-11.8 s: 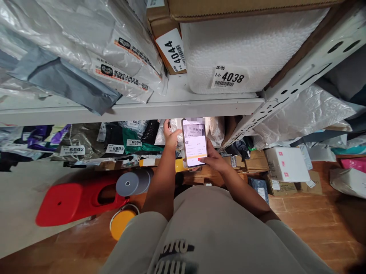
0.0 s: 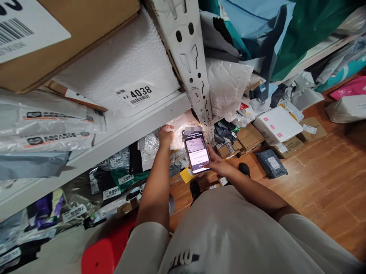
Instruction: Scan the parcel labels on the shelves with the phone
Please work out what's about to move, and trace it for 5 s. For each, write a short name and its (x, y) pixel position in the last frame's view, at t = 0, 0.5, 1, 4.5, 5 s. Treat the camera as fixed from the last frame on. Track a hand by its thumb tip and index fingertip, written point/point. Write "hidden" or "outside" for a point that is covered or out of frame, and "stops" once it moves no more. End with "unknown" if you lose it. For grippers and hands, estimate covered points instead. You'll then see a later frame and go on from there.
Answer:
smartphone: (196, 151) (195, 154) (195, 154) (184, 180) (185, 179)
translucent white plastic parcel: (180, 132) (181, 131) (180, 132) (150, 155) (150, 155)
left hand: (173, 135)/(175, 129) (173, 135)/(175, 129) (173, 136)/(175, 129) (180, 193)/(175, 175) (180, 194)/(180, 173)
right hand: (203, 167)/(198, 145) (199, 165)/(196, 150) (201, 173)/(195, 148) (191, 183)/(184, 172) (189, 183)/(184, 171)

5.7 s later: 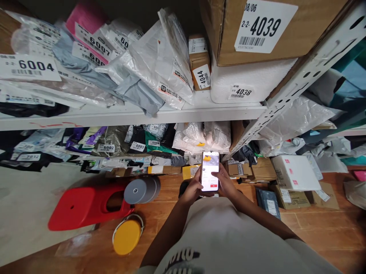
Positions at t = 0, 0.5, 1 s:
left hand: (204, 188)/(203, 163) (206, 187)/(206, 164) (204, 173)/(209, 165)

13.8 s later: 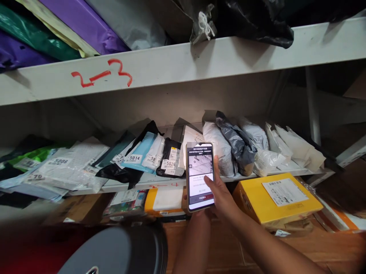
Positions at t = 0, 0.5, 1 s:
smartphone: hidden (198, 184) (191, 213)

